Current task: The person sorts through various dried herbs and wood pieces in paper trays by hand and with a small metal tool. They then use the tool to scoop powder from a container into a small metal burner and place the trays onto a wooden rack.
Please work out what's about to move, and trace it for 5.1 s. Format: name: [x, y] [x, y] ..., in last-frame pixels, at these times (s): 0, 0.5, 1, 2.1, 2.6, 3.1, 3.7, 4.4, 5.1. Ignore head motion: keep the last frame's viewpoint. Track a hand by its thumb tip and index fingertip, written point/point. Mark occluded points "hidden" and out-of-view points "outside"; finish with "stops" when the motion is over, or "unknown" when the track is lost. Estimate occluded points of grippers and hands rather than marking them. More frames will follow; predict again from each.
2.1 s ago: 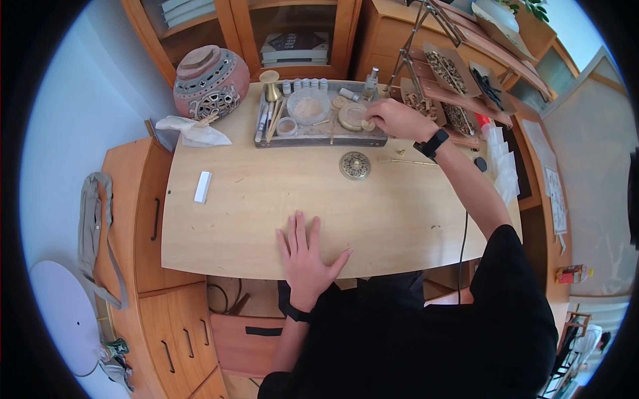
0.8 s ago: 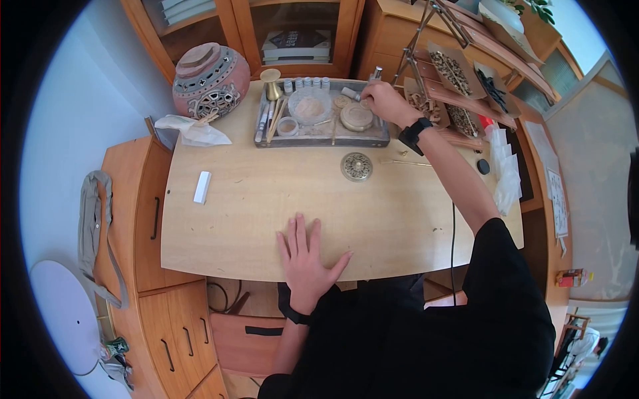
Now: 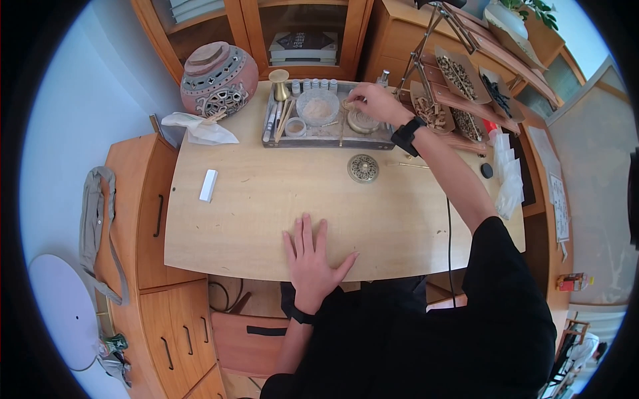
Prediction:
round brass ash press: [348, 104] [348, 119] [365, 128] [367, 101] [348, 103] [347, 117] [375, 127] [366, 101] [349, 117]
right hand: [357, 103]/[350, 101] [350, 116]/[344, 114] [371, 127]/[364, 126] [375, 100]/[365, 98] [354, 101]/[345, 100] [356, 114]/[348, 112] [381, 125]/[373, 123] [374, 97]/[364, 95] [353, 113]/[343, 111]

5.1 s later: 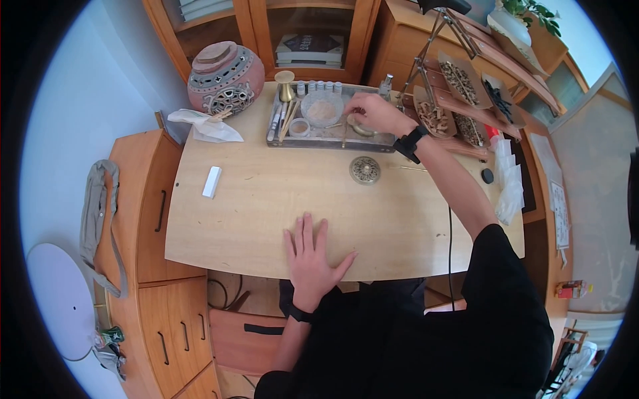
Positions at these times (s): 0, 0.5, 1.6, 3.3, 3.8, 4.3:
round brass ash press: [352, 119] [370, 130] [359, 107] [382, 109] [353, 106] [357, 126]
right hand: [356, 115]/[347, 114] [376, 129]/[370, 127] [364, 103]/[360, 99] [384, 108]/[381, 104] [357, 104]/[352, 99] [361, 125]/[355, 121]

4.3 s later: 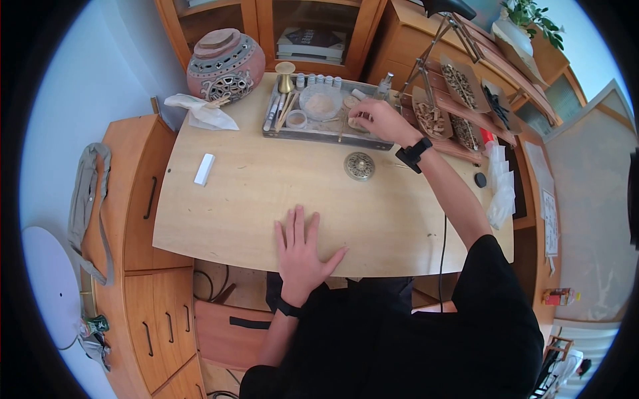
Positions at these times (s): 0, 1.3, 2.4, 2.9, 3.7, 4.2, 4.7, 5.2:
round brass ash press: [354, 122] [376, 135] stops
slender brass powder spoon: [341, 127] [341, 127] [341, 127] [344, 125] [341, 79] [364, 81] [364, 94] [362, 97]
small brass-handled brush: [404, 166] [404, 166] [404, 166] [404, 166] [404, 166] [404, 166] [407, 169] [414, 175]
right hand: [359, 120]/[353, 116] [389, 137]/[388, 129] [416, 249]/[425, 233] [416, 250]/[423, 236] [418, 248]/[424, 234] [423, 246]/[429, 232] [426, 169]/[425, 163] [434, 179]/[436, 177]

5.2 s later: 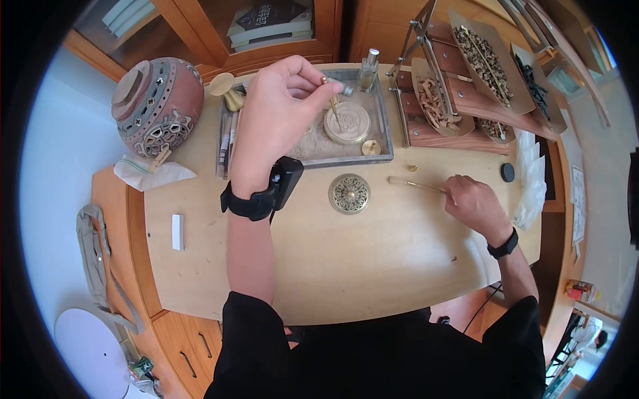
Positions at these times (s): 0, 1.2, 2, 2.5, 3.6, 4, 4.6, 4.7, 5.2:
slender brass powder spoon: [332, 105] [318, 85] [312, 75] [322, 83] [318, 82] [313, 76] [316, 82] [317, 83] [322, 85]
small brass-handled brush: [424, 187] [392, 120] [370, 85] [376, 92] [384, 121] [371, 96] [344, 118] [345, 120] [361, 135]
left hand: [338, 88]/[320, 89] [315, 74]/[314, 68] [308, 68]/[306, 59] [318, 73]/[317, 64] [315, 71]/[312, 62] [305, 66]/[304, 56] [309, 67]/[307, 58] [310, 67]/[308, 59] [316, 71]/[312, 63]
right hand: [451, 195]/[454, 192] [394, 121]/[389, 115] [377, 88]/[371, 80] [378, 95]/[374, 90] [390, 114]/[388, 112] [376, 103]/[372, 94] [352, 124]/[344, 115] [353, 127]/[343, 117] [368, 134]/[358, 132]

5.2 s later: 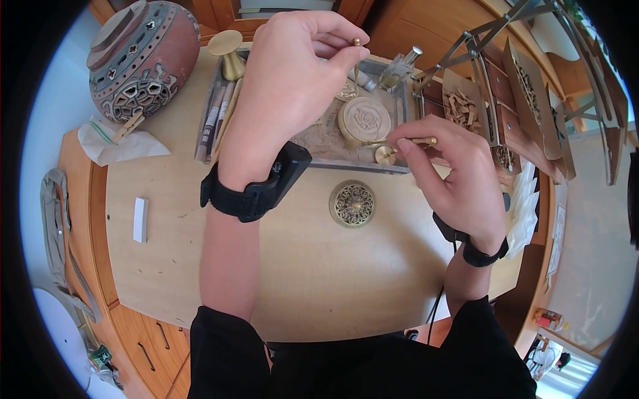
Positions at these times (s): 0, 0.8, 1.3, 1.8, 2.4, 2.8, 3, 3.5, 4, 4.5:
small brass-handled brush: [391, 142] [401, 104] [378, 121] [398, 145] [421, 122] [402, 112] [392, 117] [403, 148] [431, 141] [424, 111]
right hand: [411, 145]/[398, 139] [414, 117]/[410, 107] [397, 140]/[386, 121] [415, 155]/[411, 143] [437, 132]/[435, 121] [415, 124]/[408, 110] [411, 133]/[400, 117] [421, 157]/[415, 147] [447, 152]/[442, 143] [441, 124]/[435, 111]

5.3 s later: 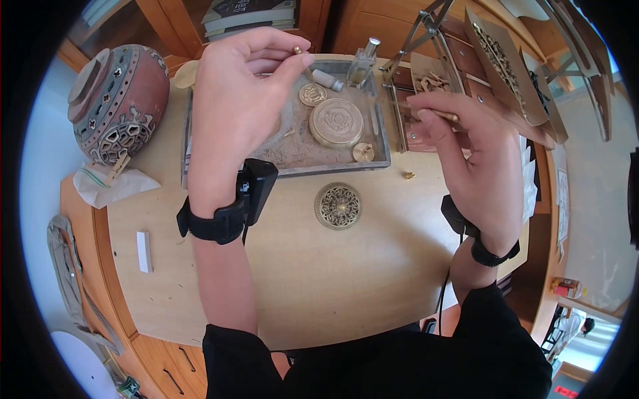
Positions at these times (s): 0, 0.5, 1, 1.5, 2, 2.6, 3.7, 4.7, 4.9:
slender brass powder spoon: [310, 76] [310, 76] [310, 76] [312, 76] [308, 73] [307, 74] [191, 105] [226, 107] [222, 108]
small brass-handled brush: [410, 107] [402, 117] [427, 132] [420, 155] [376, 173] [386, 155] [303, 82] [388, 156] [386, 168]
left hand: [309, 57]/[303, 46] [309, 57]/[303, 46] [309, 57]/[303, 45] [306, 58]/[304, 48] [303, 56]/[301, 45] [303, 55]/[298, 42] [182, 89]/[170, 92] [220, 96]/[208, 100] [217, 95]/[206, 100]
right hand: [428, 122]/[420, 113] [422, 122]/[416, 111] [441, 151]/[430, 137] [435, 157]/[425, 147] [391, 176]/[379, 168] [404, 166]/[397, 156] [313, 81]/[307, 68] [398, 172]/[386, 153] [388, 179]/[381, 157]

